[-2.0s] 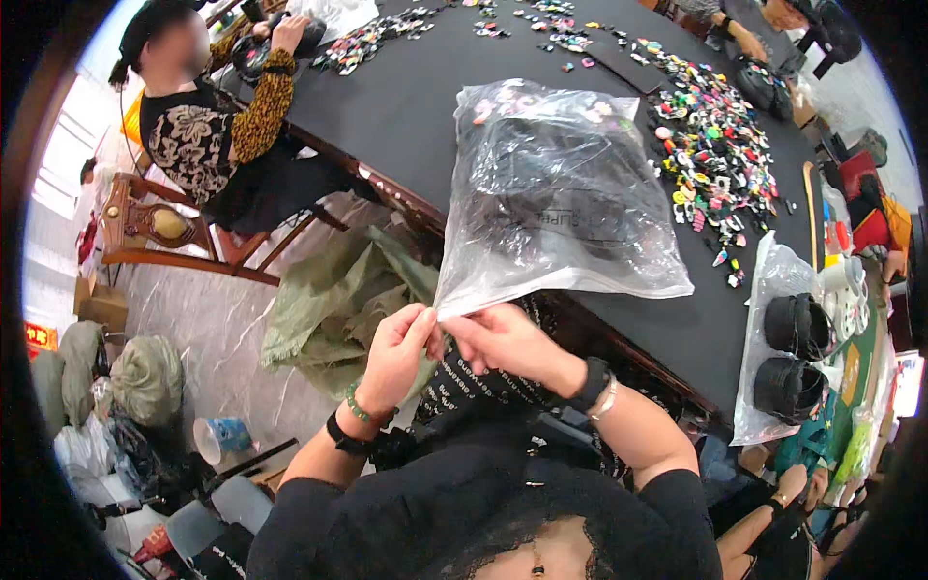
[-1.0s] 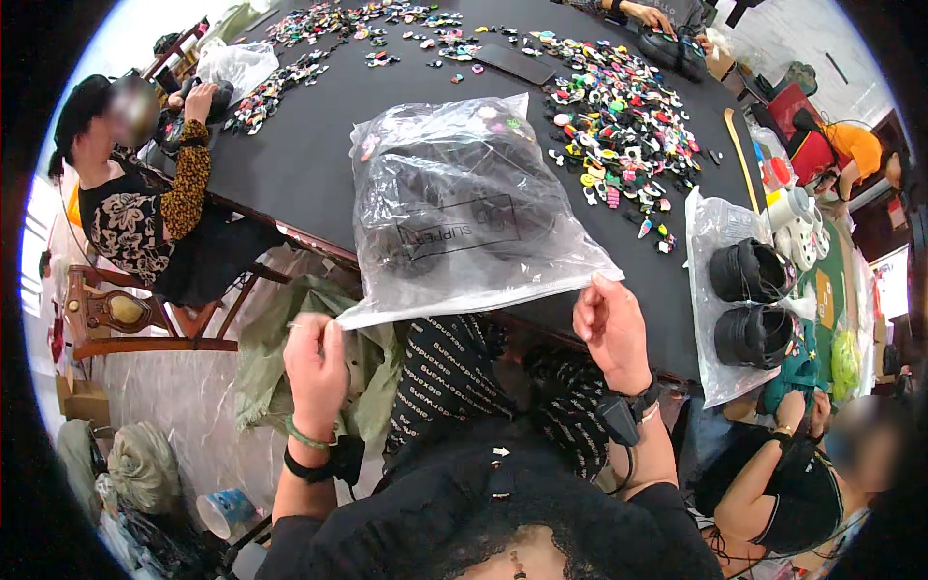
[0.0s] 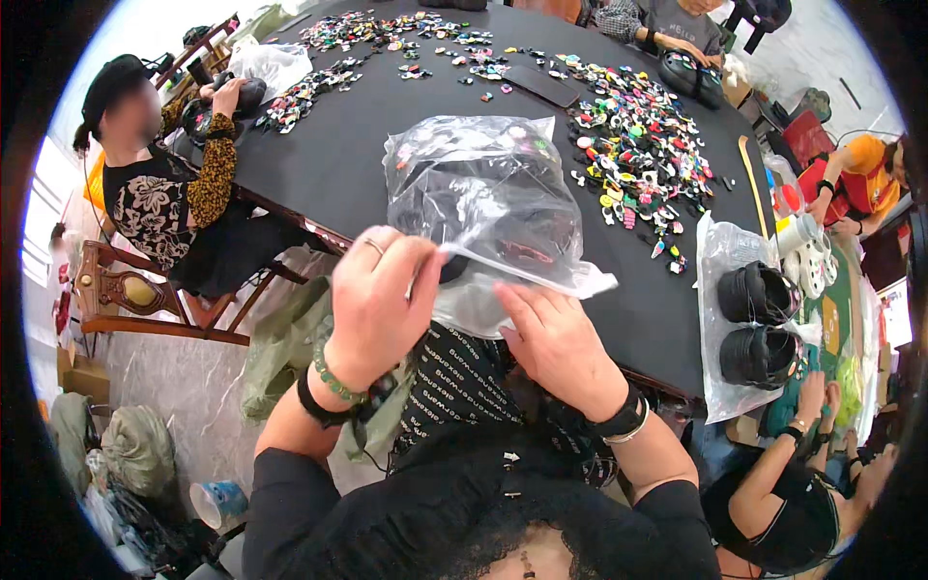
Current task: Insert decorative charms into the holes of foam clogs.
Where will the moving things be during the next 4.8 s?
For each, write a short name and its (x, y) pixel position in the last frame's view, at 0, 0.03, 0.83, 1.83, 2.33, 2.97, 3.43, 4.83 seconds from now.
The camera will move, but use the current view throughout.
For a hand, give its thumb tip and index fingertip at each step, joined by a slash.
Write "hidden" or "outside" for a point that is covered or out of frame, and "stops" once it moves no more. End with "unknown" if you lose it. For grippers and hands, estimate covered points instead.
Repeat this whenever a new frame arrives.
clear plastic zip bag: (486, 217) (485, 217) (483, 214) (519, 272) (540, 283) (495, 248) (458, 212) (575, 230)
black clog with daisy charm: (447, 203) (447, 203) (455, 206) (540, 252) (586, 269) (634, 280) (718, 282) (575, 270)
black clog with rainbow charm: (522, 200) (522, 200) (523, 195) (478, 284) (517, 326) (555, 351) (657, 302) (478, 195)
pink shoe charm: hidden hidden hidden hidden hidden (502, 300) (639, 252) hidden
left hand: (442, 262)/(434, 262) (433, 246)/(427, 247) (413, 199)/(414, 200) (451, 171)/(436, 176) (485, 157)/(473, 170) (419, 106)/(400, 110) (365, 123)/(348, 131) (447, 278)/(403, 208)
right hand: (517, 335)/(508, 306) (518, 338)/(508, 310) (495, 248)/(486, 230) (552, 369)/(549, 333) (615, 419)/(618, 393) (649, 406)/(656, 400) (706, 441)/(729, 407) (485, 293)/(515, 208)

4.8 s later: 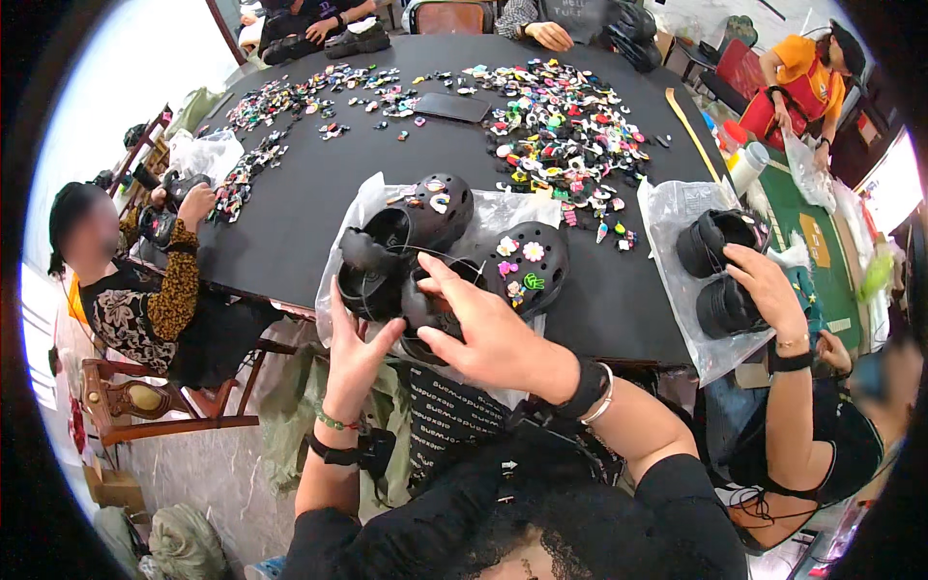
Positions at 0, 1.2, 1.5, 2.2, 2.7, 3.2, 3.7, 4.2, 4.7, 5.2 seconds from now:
black clog with daisy charm: (493, 290) (471, 288) (473, 289) (474, 291) (477, 292) (477, 290) (476, 294) (479, 293) (473, 294) (465, 302)
black clog with rainbow charm: (403, 239) (421, 210) stops
green shoe charm: (534, 280) (511, 302) (508, 304) hidden hidden hidden (511, 314) hidden hidden hidden
purple shoe charm: (508, 268) (489, 278) stops
left hand: (399, 323)/(345, 269) (460, 306)/(447, 289) (481, 283)/(479, 291) (492, 271)/(484, 282) (491, 270)/(482, 282) (493, 271)/(475, 278) (496, 275)/(479, 285) (502, 255)/(496, 280) (477, 264)/(485, 279) (477, 277)/(488, 288)
right hand: (427, 331)/(431, 246) (517, 316)/(513, 283) (515, 315)/(512, 291) (509, 304)/(505, 289) (516, 316)/(508, 294) (521, 319)/(516, 307) (520, 329)/(516, 313) (591, 246)/(601, 233) (536, 261)/(524, 235) (505, 292)/(487, 265)

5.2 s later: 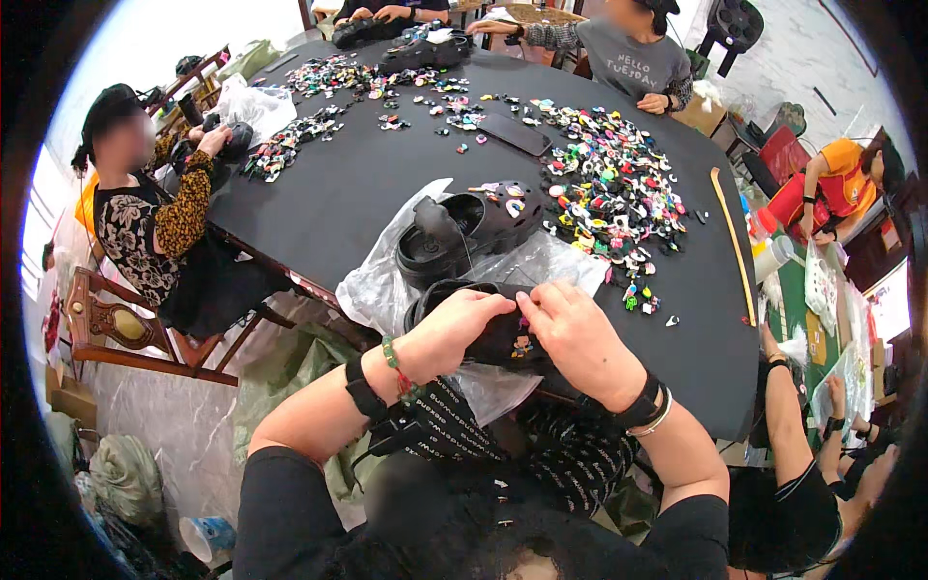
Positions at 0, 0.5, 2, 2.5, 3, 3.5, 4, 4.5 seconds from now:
left hand: (514, 306)/(519, 319) (516, 297)/(520, 309) (511, 288)/(521, 300) (513, 288)/(517, 302) (521, 286)/(522, 310) stops
right hand: (537, 326)/(527, 297) (541, 328)/(538, 318) (536, 327)/(539, 321) (542, 336)/(542, 328) (543, 327)/(546, 319) (554, 342)/(557, 339) (621, 275)/(636, 271) (582, 286)/(600, 267)

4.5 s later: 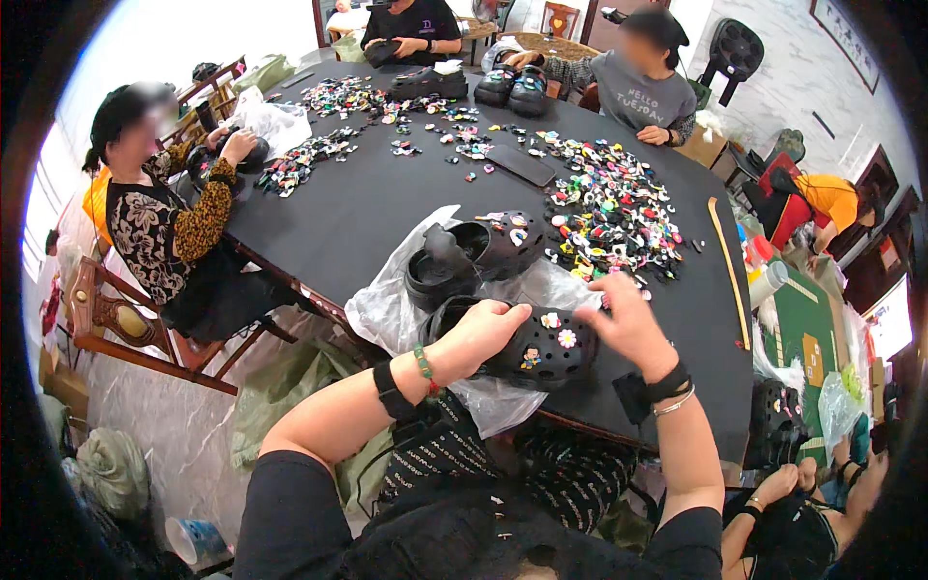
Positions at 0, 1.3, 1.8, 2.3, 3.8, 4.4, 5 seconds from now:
black clog with daisy charm: (513, 342) (516, 342) (484, 346) (503, 353) stops
black clog with rainbow charm: (474, 255) (483, 264) (543, 300) (553, 308) (546, 304) stops
left hand: (527, 309)/(524, 330) (530, 332)/(507, 342) (478, 337)/(466, 319) (527, 295)/(537, 269) (562, 275)/(536, 285) (558, 278)/(541, 282) (541, 275)/(538, 290)
right hand: (581, 311)/(598, 293) (536, 294)/(523, 227) (545, 370)/(589, 315) (544, 372)/(598, 322) (571, 322)/(578, 316) (622, 299)/(638, 301) (559, 299)/(563, 287)

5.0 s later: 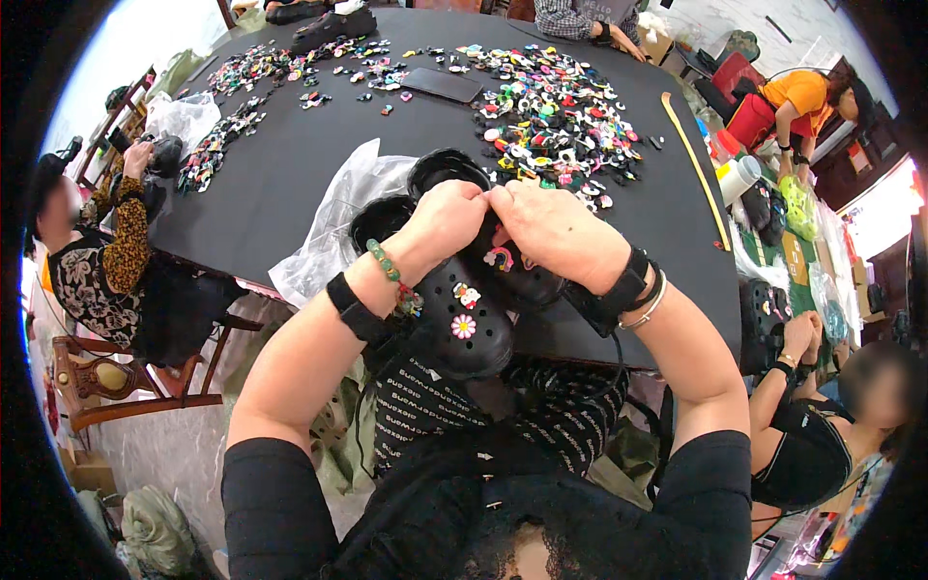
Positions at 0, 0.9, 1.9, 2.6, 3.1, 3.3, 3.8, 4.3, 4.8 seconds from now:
right hand: (504, 223)/(505, 209) (511, 223)/(516, 213) (514, 246)/(521, 244) (510, 238)/(511, 214) (511, 242)/(513, 234) (515, 234)/(519, 218) (516, 249)/(519, 234) (514, 240)/(527, 222) (523, 243)/(527, 239)

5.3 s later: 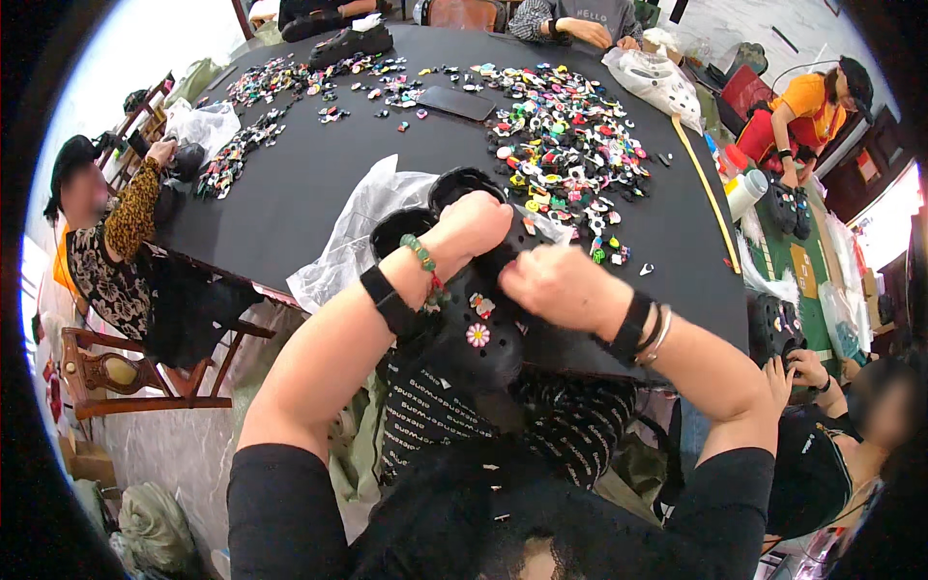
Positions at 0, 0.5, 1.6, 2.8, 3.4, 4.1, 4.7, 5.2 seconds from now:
clear plastic zip bag: (365, 242) (365, 242) (394, 222) (733, 256) (715, 356) (715, 356) hidden hidden
black clog with daisy charm: (460, 310) (460, 310) (458, 303) (633, 241) (741, 326) (759, 340) hidden hidden
black clog with rainbow charm: (503, 249) (510, 246) (516, 250) (675, 109) (764, 269) (775, 294) hidden hidden
left hand: (504, 210)/(493, 227) (511, 209)/(503, 228) (434, 251)/(481, 217) (508, 137)/(539, 89) (725, 280)/(726, 272) (679, 319)/(687, 298) (218, 127)/(490, 24) (307, 143)/(530, 73)
right hand: (520, 281)/(529, 279) (605, 238)/(619, 233) (510, 378)/(532, 359) (729, 349)/(720, 342) (681, 382)/(659, 384) (631, 380)/(615, 384) (578, 303)/(587, 296) (572, 307)/(581, 302)

